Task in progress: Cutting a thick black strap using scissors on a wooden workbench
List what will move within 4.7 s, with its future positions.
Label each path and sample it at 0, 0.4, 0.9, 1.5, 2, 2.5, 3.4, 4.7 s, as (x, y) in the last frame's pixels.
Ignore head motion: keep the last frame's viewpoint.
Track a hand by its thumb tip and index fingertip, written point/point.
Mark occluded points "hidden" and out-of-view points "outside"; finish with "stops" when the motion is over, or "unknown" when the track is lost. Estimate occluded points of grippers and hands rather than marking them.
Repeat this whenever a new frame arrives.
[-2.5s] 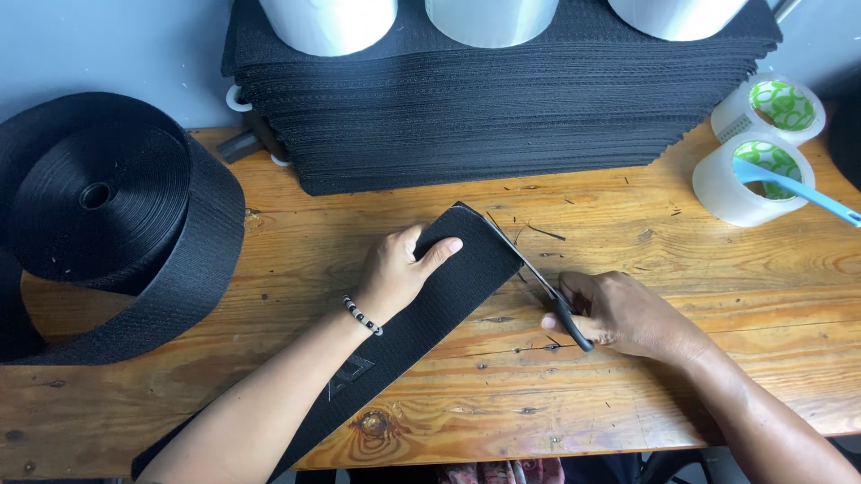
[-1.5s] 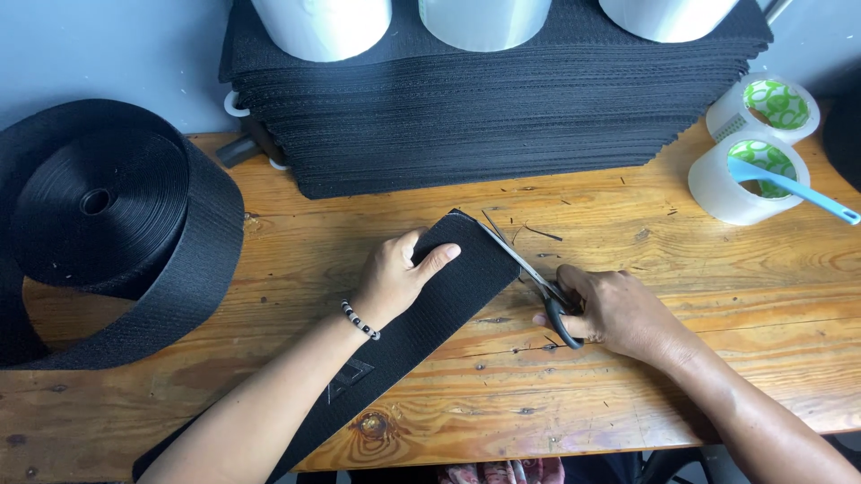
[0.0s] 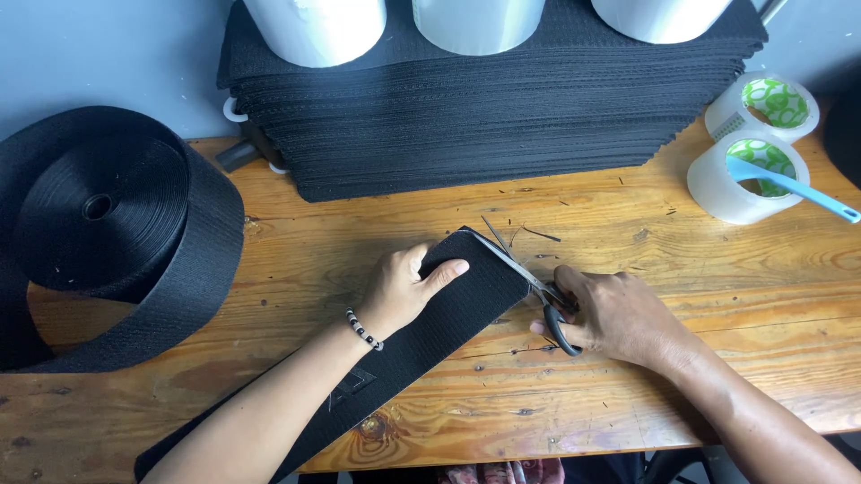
left hand: (460, 264)/(442, 259) (465, 264)/(444, 265) (469, 272)/(444, 259) (468, 277)/(445, 263) (470, 279)/(445, 263) (476, 285)/(452, 269) (480, 291)/(457, 277) (492, 295)/(467, 276)
right hand: (536, 326)/(567, 305) (537, 326)/(566, 304) (539, 326)/(567, 305) (541, 322)/(569, 300) (542, 317)/(566, 298) (543, 315)/(565, 296) stops

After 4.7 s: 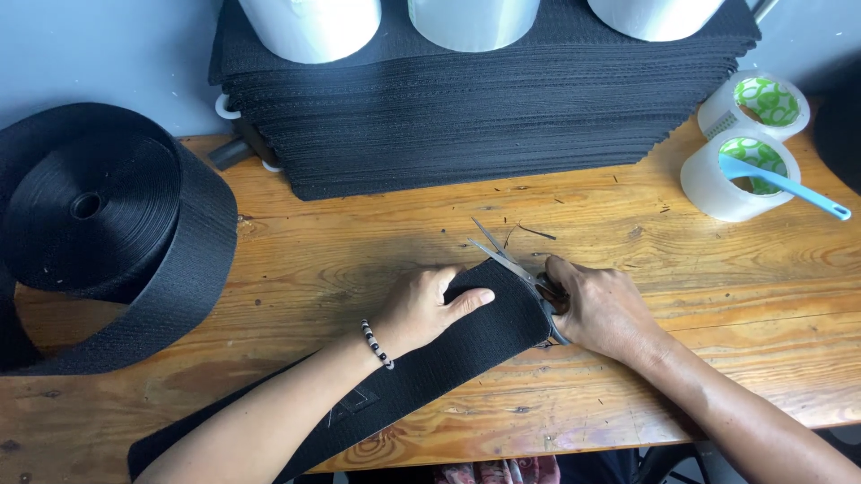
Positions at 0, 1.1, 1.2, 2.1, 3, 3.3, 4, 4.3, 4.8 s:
black-handled scissors: (535, 284) (552, 261) (571, 243) (534, 250) (549, 255) (550, 272) (532, 283) stops
wide black strap piece: (375, 383) (374, 382) (373, 383) (358, 371) (359, 365) (352, 356) stops
left hand: (489, 294)/(465, 274) (489, 294)/(464, 277) (487, 294)/(463, 278) (466, 275)/(435, 285) (458, 267)/(435, 271) (451, 254)/(415, 267) (449, 252)/(427, 250) (453, 250)/(422, 272) (455, 254)/(432, 263)
right hand: (539, 308)/(559, 292) (548, 294)/(557, 269) (557, 275)/(565, 259) (510, 292)/(521, 278) (535, 289)/(547, 284) (552, 308)/(550, 309) (531, 318)/(551, 307) stops

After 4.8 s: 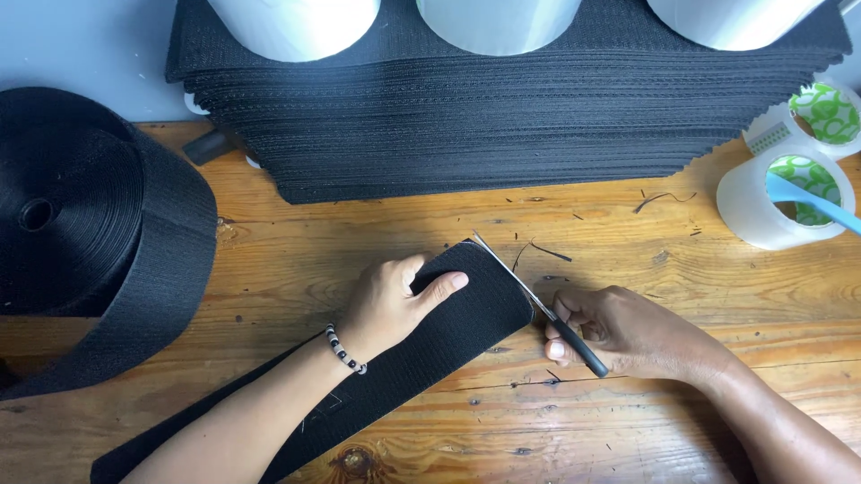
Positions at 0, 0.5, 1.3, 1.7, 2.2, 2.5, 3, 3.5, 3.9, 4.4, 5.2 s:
left hand: (460, 276)/(433, 279) (457, 276)/(434, 282) (459, 282)/(417, 297) (457, 276)/(437, 277) (461, 277)/(438, 279) (458, 282)/(435, 284) (456, 287)/(436, 286) (454, 289)/(433, 288) (454, 290)/(427, 293) (453, 289)/(432, 288) (455, 292)/(434, 287)
right hand: (538, 348)/(565, 342) (536, 348)/(565, 333) (541, 362)/(567, 339) (529, 355)/(568, 333) (530, 355)/(568, 329) (531, 357)/(567, 321) (535, 367)/(573, 323) (537, 368)/(575, 327) (532, 371)/(576, 331) (531, 368)/(575, 332) (534, 358)/(571, 319)

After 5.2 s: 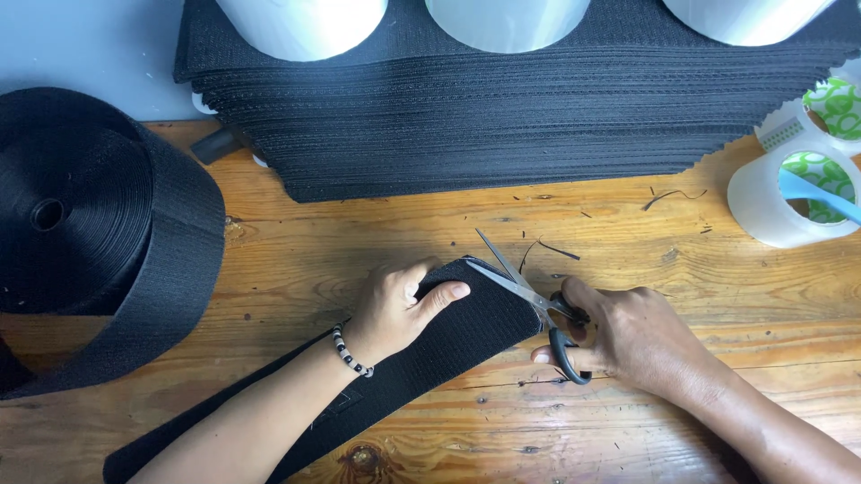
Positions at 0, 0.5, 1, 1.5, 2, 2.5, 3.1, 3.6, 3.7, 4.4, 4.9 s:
wide black strap piece: (354, 390) (354, 389) (356, 393) (357, 396) (357, 396) (359, 399) (360, 399) (361, 402) stops
left hand: (463, 291)/(441, 286) (462, 290)/(442, 284) (467, 296)/(430, 301) (471, 301)/(452, 286) (473, 300)/(453, 283) (477, 304)/(456, 284) (472, 302)/(457, 289) (480, 310)/(460, 292) (478, 310)/(459, 292) (480, 309)/(462, 291) (483, 311)/(467, 295)
right hand: (542, 357)/(579, 318) (540, 354)/(583, 323) (538, 358)/(582, 321) (542, 348)/(575, 317) (547, 355)/(578, 320) (544, 352)/(574, 318) (549, 342)/(578, 317) (551, 348)/(580, 319) (552, 346)/(580, 318) (552, 340)/(575, 316) (552, 336)/(575, 318)

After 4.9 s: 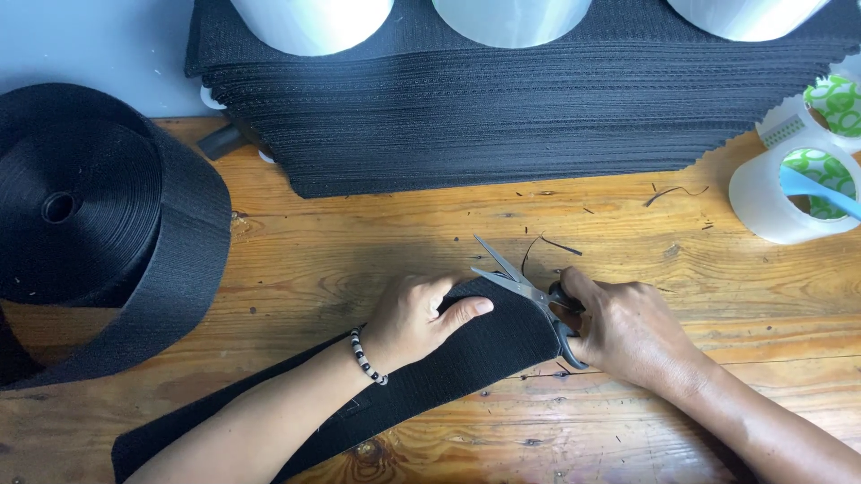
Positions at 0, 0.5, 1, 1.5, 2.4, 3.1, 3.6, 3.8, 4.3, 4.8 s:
black-handled scissors: (541, 298) (542, 296) (542, 296) (542, 297) (542, 296) (593, 264) (587, 293) (590, 289) (604, 289) (575, 304)
left hand: (487, 305)/(470, 289) (487, 305)/(467, 283) (490, 309)/(472, 287) (492, 309)/(473, 297) (498, 307)/(480, 290) (507, 323)/(458, 328) (504, 321)/(460, 328) (506, 320)/(460, 327) (506, 320)/(458, 325) (506, 321)/(469, 323)
right hand: (555, 331)/(577, 313) (561, 323)/(578, 310) (557, 325)/(575, 309) (555, 324)/(576, 308) (563, 323)/(577, 308) (584, 314)/(602, 290) (601, 357)/(620, 309) (603, 355)/(622, 305) (620, 353)/(634, 305) (590, 368)/(608, 305)

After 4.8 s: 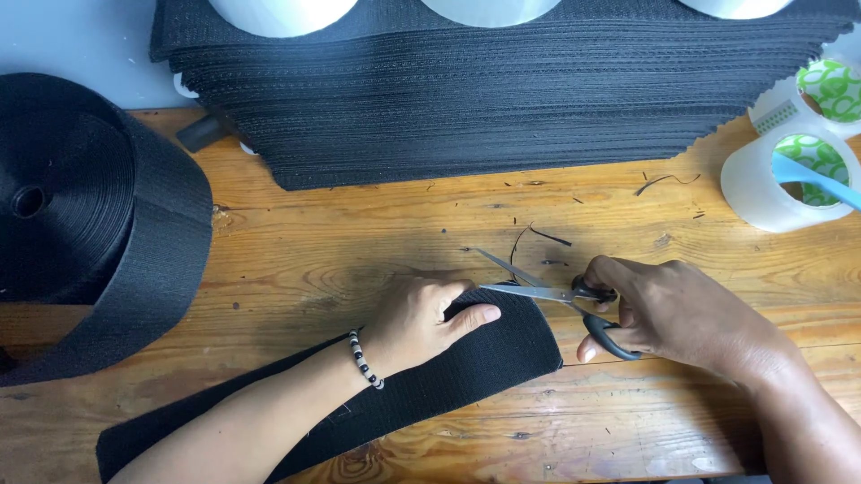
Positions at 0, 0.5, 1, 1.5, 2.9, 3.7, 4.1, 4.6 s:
left hand: (494, 314)/(457, 316) (497, 314)/(445, 319) (495, 314)/(449, 317) (496, 314)/(452, 318) (495, 313)/(449, 316) (495, 314)/(474, 307) (495, 314)/(448, 319) (495, 313)/(452, 317)

